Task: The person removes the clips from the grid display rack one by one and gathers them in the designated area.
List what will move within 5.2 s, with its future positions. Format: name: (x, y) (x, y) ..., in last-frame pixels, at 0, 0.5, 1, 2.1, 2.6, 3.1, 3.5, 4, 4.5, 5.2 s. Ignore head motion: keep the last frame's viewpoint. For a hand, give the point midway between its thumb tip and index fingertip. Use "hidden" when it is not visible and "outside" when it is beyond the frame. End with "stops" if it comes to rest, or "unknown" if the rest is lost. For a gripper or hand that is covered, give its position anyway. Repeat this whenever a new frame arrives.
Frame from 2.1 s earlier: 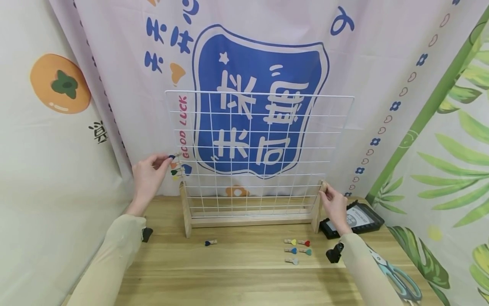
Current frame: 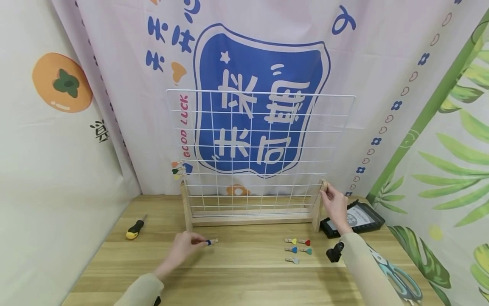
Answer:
orange heart clip: (178, 164) (178, 164) (178, 164) (178, 164) (177, 164) (174, 163) (164, 170) (178, 204) (193, 233) (197, 242)
left hand: (201, 242) (203, 249) (202, 252) (162, 167) (169, 163) (165, 163) (154, 173) (168, 206) (184, 232) (190, 240)

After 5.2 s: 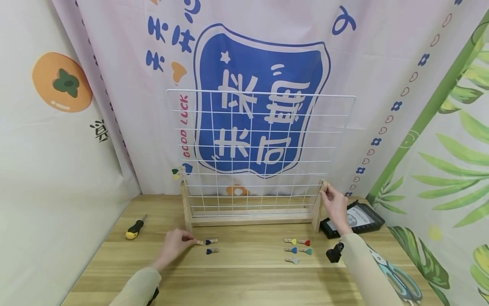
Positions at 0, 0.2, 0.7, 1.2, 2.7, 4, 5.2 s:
dark green heart clip: (178, 171) (178, 171) (178, 171) (178, 171) (168, 172) (200, 248) (199, 252)
left hand: (190, 241) (190, 242) (183, 232) (163, 184) (158, 173) (189, 247) (187, 252)

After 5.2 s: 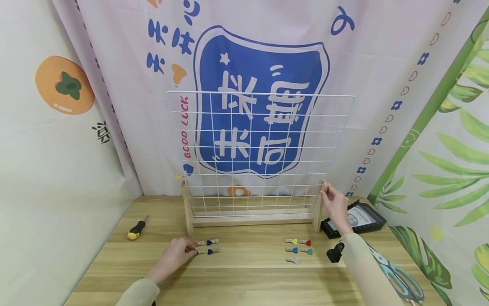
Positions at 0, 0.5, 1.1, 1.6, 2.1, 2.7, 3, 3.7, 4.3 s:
pale yellow heart clip: (180, 178) (180, 178) (180, 178) (180, 177) (178, 177) (180, 197) (189, 225) (198, 256) (199, 259)
left hand: (188, 252) (182, 226) (167, 179) (171, 177) (168, 177) (169, 198) (178, 226) (189, 258) (189, 261)

